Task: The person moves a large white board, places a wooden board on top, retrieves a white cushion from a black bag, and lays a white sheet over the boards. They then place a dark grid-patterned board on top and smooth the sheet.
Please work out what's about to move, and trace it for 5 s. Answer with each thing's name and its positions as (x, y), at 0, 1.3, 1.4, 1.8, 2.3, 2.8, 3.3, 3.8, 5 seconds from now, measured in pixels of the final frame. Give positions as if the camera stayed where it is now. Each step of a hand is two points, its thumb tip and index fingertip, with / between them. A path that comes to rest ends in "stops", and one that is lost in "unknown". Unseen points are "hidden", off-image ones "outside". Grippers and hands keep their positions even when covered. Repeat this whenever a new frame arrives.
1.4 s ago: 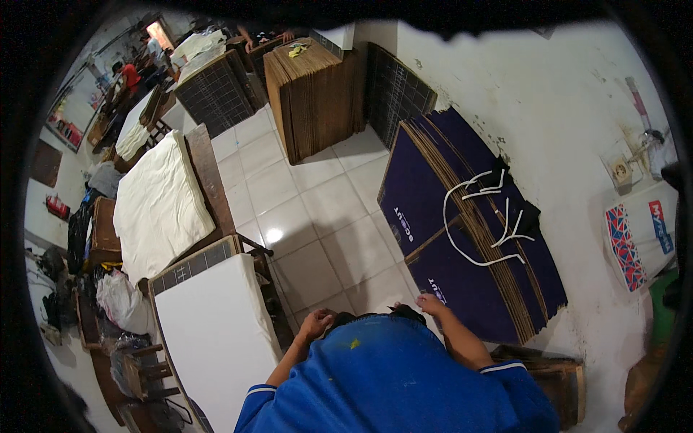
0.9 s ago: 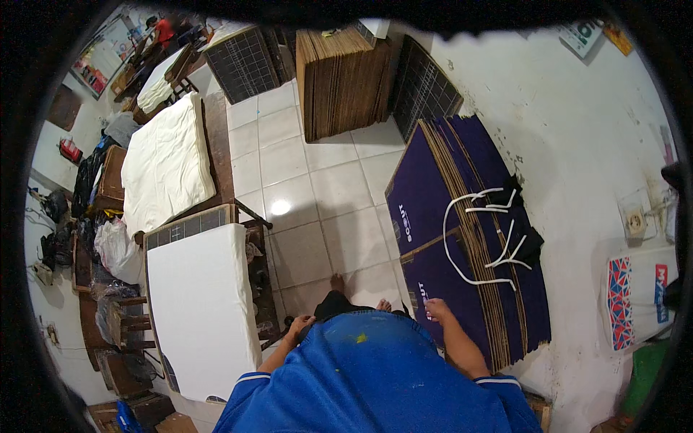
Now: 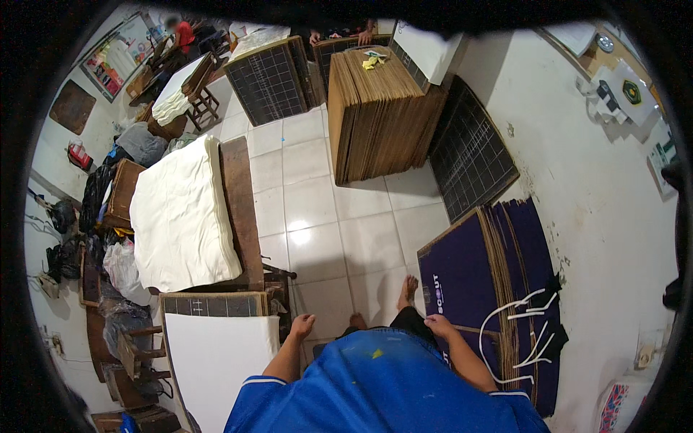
dark grid-patterned board: (471, 152) (472, 151) (467, 148) (450, 167) (393, 238) (377, 255) (431, 232) (384, 231) (310, 421)
left hand: (315, 317)/(311, 318) (340, 283)/(333, 285) (343, 278)/(337, 279) (336, 294)/(331, 295) (328, 363)/(326, 364) (337, 391)/(341, 392) (349, 344)/(351, 341) (262, 348)/(271, 324) outside
right hand: (425, 320)/(426, 318) (494, 176)/(499, 179) (490, 175)/(493, 179) (449, 187)/(450, 190) (401, 290)/(404, 283) (395, 248)/(400, 245) (613, 267)/(601, 261) (617, 263)/(604, 247) (451, 86)/(435, 86)

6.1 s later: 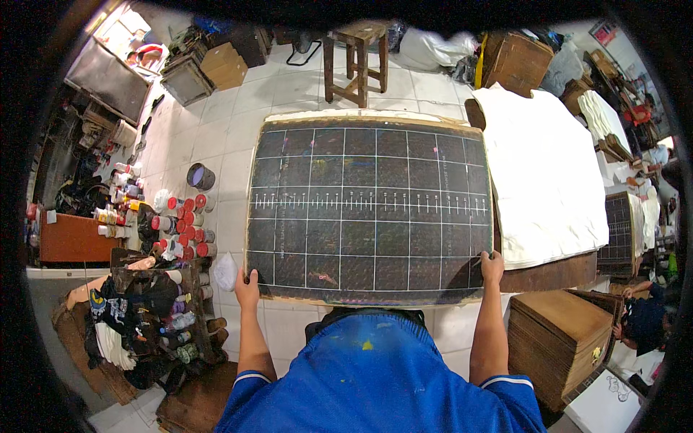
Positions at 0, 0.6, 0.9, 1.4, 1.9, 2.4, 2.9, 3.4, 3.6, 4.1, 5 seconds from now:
dark grid-patterned board: (370, 208) (372, 206) (374, 207) (373, 208) (380, 205) (388, 199) stops
stack of white fabric panels: (545, 175) (545, 175) (545, 175) (545, 175) (545, 175) (545, 175) (545, 175) (588, 181) (584, 179) (604, 189) (578, 214)
left hand: (255, 271)/(248, 267) (267, 293)/(242, 268) (267, 300)/(241, 266) (269, 298)/(244, 265) (275, 259)/(249, 249) (501, 268)/(489, 245) (504, 238)/(481, 239) (509, 236)/(500, 235) (507, 235)/(498, 235) (511, 238)/(503, 235) (500, 277)/(490, 281)
right hand: (485, 252)/(491, 253) (470, 280)/(491, 253) (456, 304)/(481, 267) (458, 294)/(486, 262) (524, 257)/(531, 256) (603, 233)/(602, 243) (599, 225)/(586, 226) (598, 216)/(587, 216) (594, 213)/(589, 213) (619, 220)/(615, 215) (590, 262)/(600, 256)

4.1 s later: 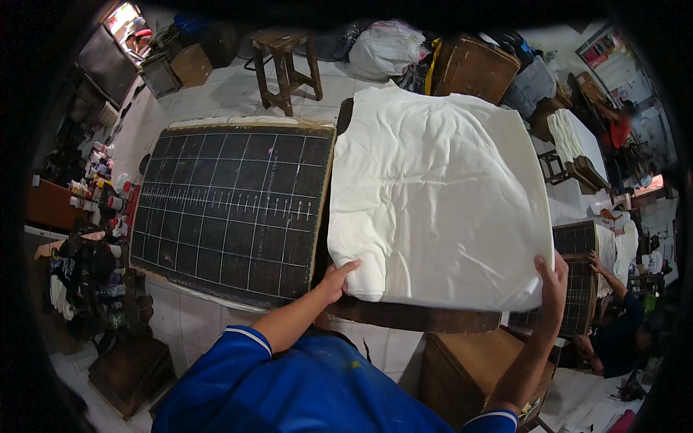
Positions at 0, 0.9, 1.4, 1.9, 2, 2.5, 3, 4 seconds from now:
stack of white fabric panels: (439, 200) (427, 238) (380, 258) stops
single white fabric panel: hidden hidden hidden hidden hidden hidden (427, 238) (410, 230)
left hand: (359, 264)/(359, 260) (338, 307)/(331, 310) (275, 277)/(284, 255) (239, 279)/(250, 269) (236, 279)/(246, 272) (237, 287)/(248, 285) (274, 307)/(281, 306) (370, 196)/(393, 218)
right hand: (538, 261)/(535, 252) (494, 312)/(514, 306) (340, 342)/(347, 332) (333, 320)/(337, 312) (345, 320)/(349, 314) (337, 313)/(342, 312) (375, 298)/(377, 296) (364, 370)/(364, 369)

